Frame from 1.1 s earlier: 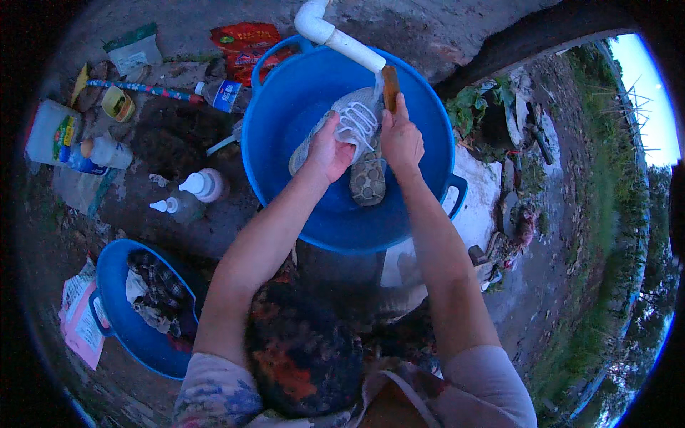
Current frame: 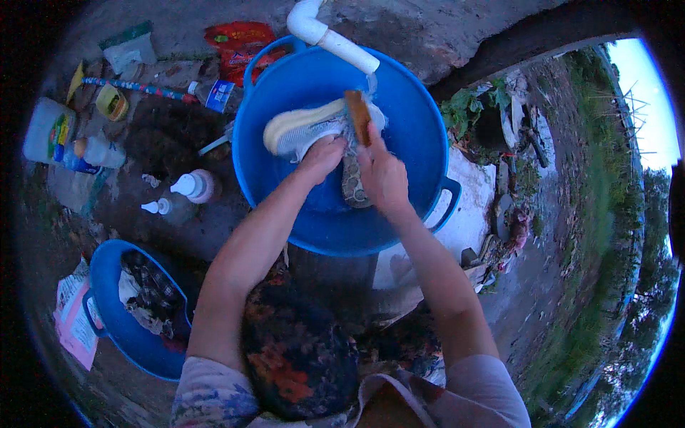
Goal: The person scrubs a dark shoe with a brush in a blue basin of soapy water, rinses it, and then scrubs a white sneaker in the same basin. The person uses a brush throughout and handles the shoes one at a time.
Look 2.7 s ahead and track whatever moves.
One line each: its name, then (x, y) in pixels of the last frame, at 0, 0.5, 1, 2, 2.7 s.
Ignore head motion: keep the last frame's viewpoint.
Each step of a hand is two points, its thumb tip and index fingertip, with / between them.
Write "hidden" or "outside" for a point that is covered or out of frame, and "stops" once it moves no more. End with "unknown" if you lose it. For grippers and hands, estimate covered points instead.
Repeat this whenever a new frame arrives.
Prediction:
white lace-up sneaker: (320, 126) (338, 112) (318, 109) (318, 113) (344, 160)
wooden scrub brush: (359, 117) (374, 96) (340, 140) (375, 128) (362, 104)
left hand: (344, 139)/(348, 134) (338, 110)/(344, 104) (309, 108)/(316, 104) (350, 133)/(346, 125) (348, 111)/(348, 110)
right hand: (361, 151)/(372, 126) (370, 133)/(383, 105) (343, 170)/(359, 140) (378, 158)/(389, 137) (361, 138)/(375, 113)

